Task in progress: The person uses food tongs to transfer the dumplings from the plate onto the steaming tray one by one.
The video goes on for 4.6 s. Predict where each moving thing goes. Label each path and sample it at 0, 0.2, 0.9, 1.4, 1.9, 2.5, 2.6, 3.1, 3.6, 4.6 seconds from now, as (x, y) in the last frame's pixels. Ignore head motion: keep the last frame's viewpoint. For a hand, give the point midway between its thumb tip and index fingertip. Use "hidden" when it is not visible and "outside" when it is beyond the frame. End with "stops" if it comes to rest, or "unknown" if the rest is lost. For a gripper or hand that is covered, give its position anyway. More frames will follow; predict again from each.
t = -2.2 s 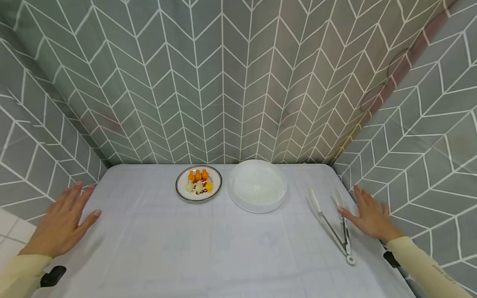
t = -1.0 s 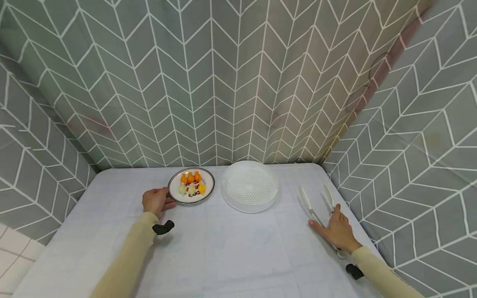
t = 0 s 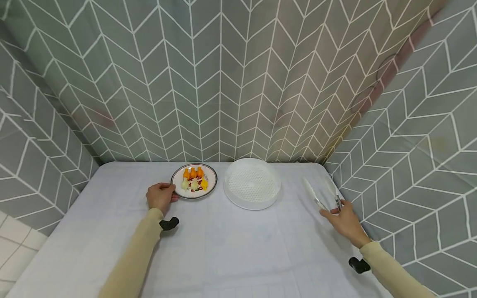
white-tipped metal food tongs: (332, 209) (325, 202) (253, 186) (228, 195) (222, 194) (219, 190) (219, 190) (224, 187) (247, 175) (256, 184)
yellow dumpling: (204, 184) (204, 184) (204, 184) (204, 184) (204, 184) (205, 180) (205, 180) (208, 176) (229, 161) (241, 173)
right hand: (332, 208) (320, 202) (251, 190) (227, 202) (221, 203) (220, 199) (220, 199) (223, 195) (245, 180) (255, 190)

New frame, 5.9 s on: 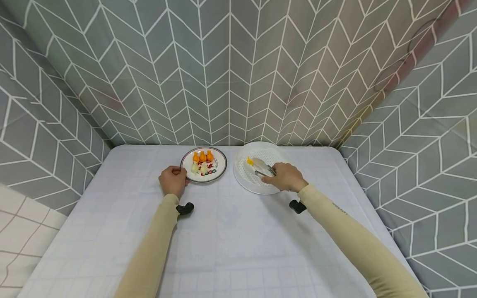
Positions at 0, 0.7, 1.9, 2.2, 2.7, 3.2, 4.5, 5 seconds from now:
white-tipped metal food tongs: (267, 171) (260, 160) (222, 174) (219, 178) (220, 177) (220, 176) (255, 161) (271, 162)
pale cream dumpling: (203, 168) (203, 168) (203, 168) (203, 168) (203, 168) (205, 167) (239, 152) (256, 153)
right hand: (266, 179) (260, 168) (222, 183) (220, 187) (220, 186) (221, 184) (256, 170) (272, 169)

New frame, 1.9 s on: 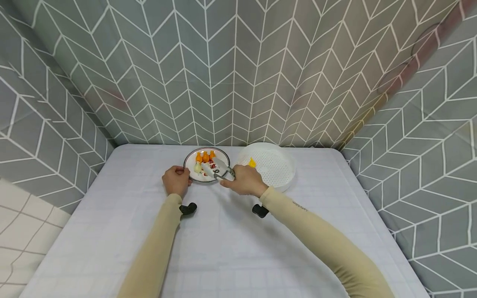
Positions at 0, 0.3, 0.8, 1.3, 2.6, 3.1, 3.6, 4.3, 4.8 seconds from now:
white-tipped metal food tongs: (226, 174) (223, 178) (224, 177) (224, 176) (259, 162) (275, 163) (277, 167) (279, 170) (281, 170)
pale cream dumpling: (207, 168) (207, 168) (207, 168) (209, 167) (243, 153) (260, 154) (264, 160) stops
right hand: (226, 184) (224, 187) (224, 186) (224, 185) (260, 170) (276, 170) (279, 176) (281, 179) (282, 178)

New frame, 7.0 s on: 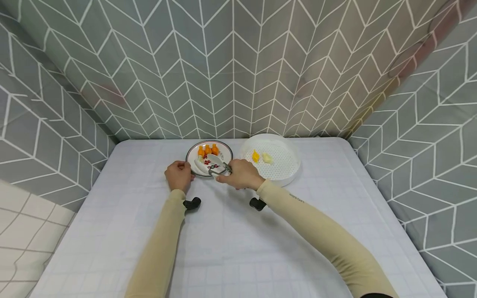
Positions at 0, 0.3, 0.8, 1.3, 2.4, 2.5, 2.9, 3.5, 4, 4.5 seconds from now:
white-tipped metal food tongs: (221, 171) (219, 173) (216, 173) (217, 173) (238, 162) (242, 159) (257, 155) (276, 165) (279, 172) (277, 172)
pale cream dumpling: (200, 162) (200, 162) (200, 162) (201, 161) (222, 152) (224, 148) (240, 143) (256, 155) (258, 165) (257, 166)
right hand: (220, 179) (218, 182) (216, 182) (216, 181) (238, 171) (243, 169) (258, 163) (278, 174) (278, 181) (276, 180)

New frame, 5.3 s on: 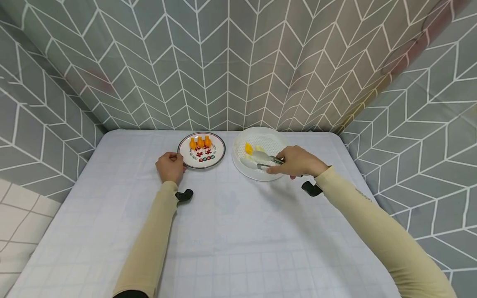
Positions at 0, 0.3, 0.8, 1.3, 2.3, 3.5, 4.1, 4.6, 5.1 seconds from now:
white-tipped metal food tongs: (271, 163) (260, 156) (237, 147) (228, 148) (223, 150) (225, 149) (240, 144) (261, 145) (279, 158)
orange dumpling: (207, 142) (207, 142) (207, 142) (207, 142) (209, 139) (211, 139) (224, 134) (243, 135) (258, 150)
right hand: (270, 171) (261, 167) (236, 156) (227, 156) (222, 161) (223, 159) (238, 151) (261, 153) (281, 169)

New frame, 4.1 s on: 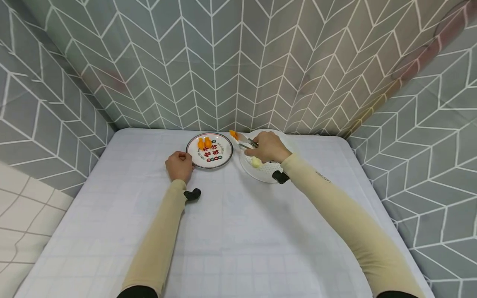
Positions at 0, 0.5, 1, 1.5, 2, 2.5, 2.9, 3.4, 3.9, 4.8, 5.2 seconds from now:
white-tipped metal food tongs: (249, 145) (270, 146) (288, 159) (288, 166) (286, 167) (286, 166) (287, 165) (273, 154) (243, 148) (230, 150) (227, 153)
orange dumpling: (234, 135) (254, 136) (269, 151) (268, 158) (265, 164) stops
right hand: (247, 152) (270, 154) (289, 170) (289, 176) (286, 175) (288, 175) (290, 175) (276, 165) (241, 157) (226, 158) (225, 161)

